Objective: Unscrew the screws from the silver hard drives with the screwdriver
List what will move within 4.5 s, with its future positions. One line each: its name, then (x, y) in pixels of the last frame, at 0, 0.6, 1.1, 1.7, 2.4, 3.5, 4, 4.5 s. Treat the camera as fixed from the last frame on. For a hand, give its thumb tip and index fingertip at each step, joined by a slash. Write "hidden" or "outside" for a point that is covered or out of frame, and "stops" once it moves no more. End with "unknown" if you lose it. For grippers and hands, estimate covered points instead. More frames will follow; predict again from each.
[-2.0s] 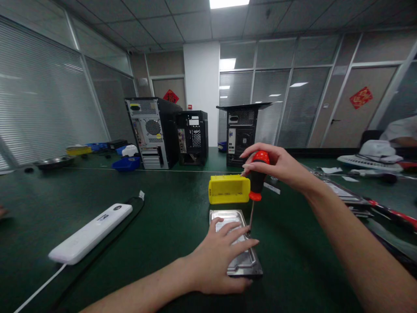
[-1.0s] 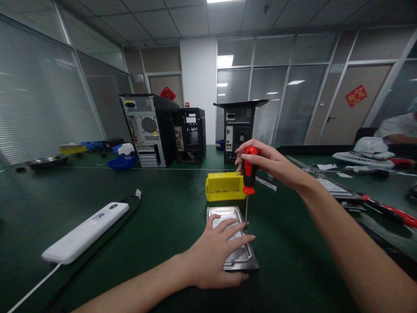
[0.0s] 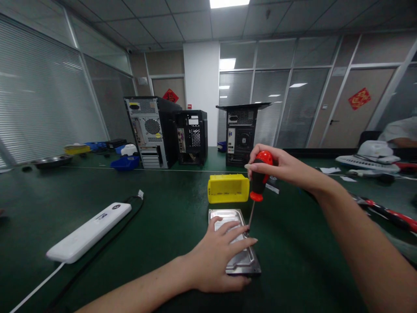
red and black screwdriver: (257, 188) (252, 187) (255, 188) (254, 190) (261, 191) (265, 185) (263, 176) (285, 193)
right hand: (250, 168)/(249, 165) (250, 156)/(245, 164) (251, 162)/(241, 158) (251, 162)/(247, 163) (250, 161)/(255, 169) (249, 158)/(250, 164) (243, 174)/(250, 161) (277, 170)/(285, 172)

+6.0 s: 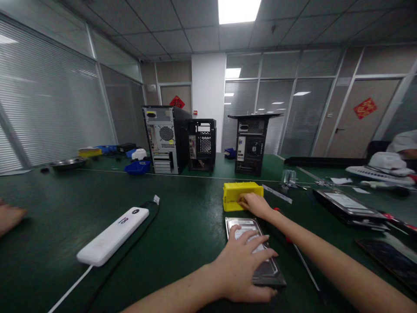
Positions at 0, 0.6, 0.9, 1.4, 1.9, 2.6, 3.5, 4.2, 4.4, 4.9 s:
right hand: (240, 205)/(239, 199) (239, 205)/(240, 205) (268, 239)/(268, 244) (281, 278)/(277, 283) (288, 284)/(272, 275) (287, 280)/(273, 279) (286, 281)/(272, 278) (285, 281)/(277, 283) stops

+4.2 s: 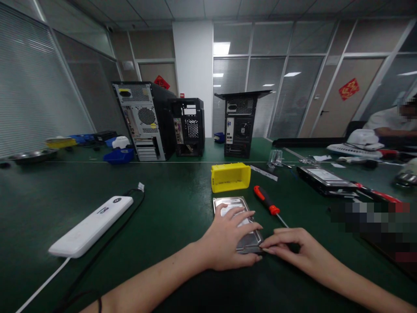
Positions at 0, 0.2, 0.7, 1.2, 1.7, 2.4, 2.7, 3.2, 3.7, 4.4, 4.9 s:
right hand: (266, 248)/(259, 251) (266, 244)/(261, 248) (266, 246)/(260, 248) (266, 246)/(261, 247) (263, 247)/(260, 250) (264, 248)/(255, 244) (268, 244)/(260, 242) (269, 243)/(261, 239) (268, 245)/(263, 245) (280, 254)/(268, 251) (284, 254)/(273, 252)

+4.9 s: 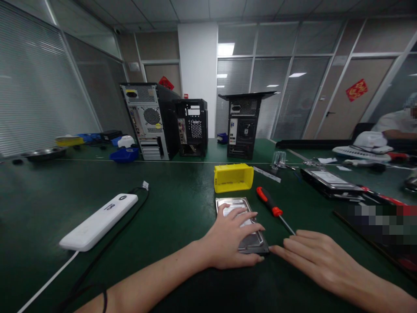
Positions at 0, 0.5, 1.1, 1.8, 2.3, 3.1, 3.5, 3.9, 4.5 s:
red and black screwdriver: (275, 210) (275, 210) (275, 210) (284, 199) (310, 184) (301, 189) (299, 188) stops
left hand: (265, 265)/(265, 231) (263, 264)/(266, 229) (266, 266)/(268, 229) (269, 263)/(271, 229) (258, 225)/(263, 217) (246, 214)/(259, 217) (248, 217)/(260, 217) (256, 233)/(263, 224) (258, 242)/(265, 221)
right hand: (286, 254)/(275, 252) (281, 252)/(269, 249) (286, 221)/(276, 212) (276, 189)/(271, 185) (302, 181)/(307, 175) (293, 187)/(299, 179) (292, 188)/(299, 177) stops

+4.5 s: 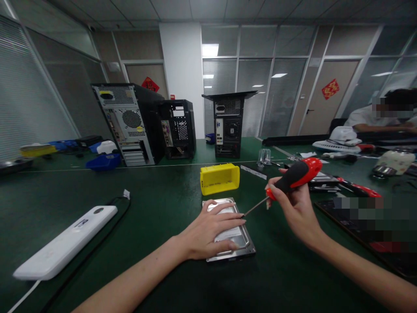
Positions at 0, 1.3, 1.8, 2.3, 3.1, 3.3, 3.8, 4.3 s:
red and black screwdriver: (277, 187) (255, 175) (248, 175) (243, 175) stops
right hand: (273, 189)/(279, 173) (241, 178)/(248, 172) (242, 171)/(239, 169) (241, 171)/(237, 168) (242, 173)/(251, 137) (241, 173)/(247, 142) (240, 171)/(237, 160) (239, 171)/(237, 161)

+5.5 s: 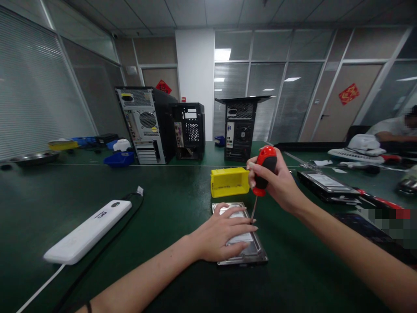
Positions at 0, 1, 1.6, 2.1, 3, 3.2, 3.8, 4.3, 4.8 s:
right hand: (252, 166)/(258, 154) (260, 166)/(265, 146) (259, 166)/(264, 146) (258, 167)/(265, 146) (273, 162)/(262, 154) (273, 162)/(263, 153) (272, 160)/(264, 155) (256, 166)/(262, 158) (269, 155)/(262, 151)

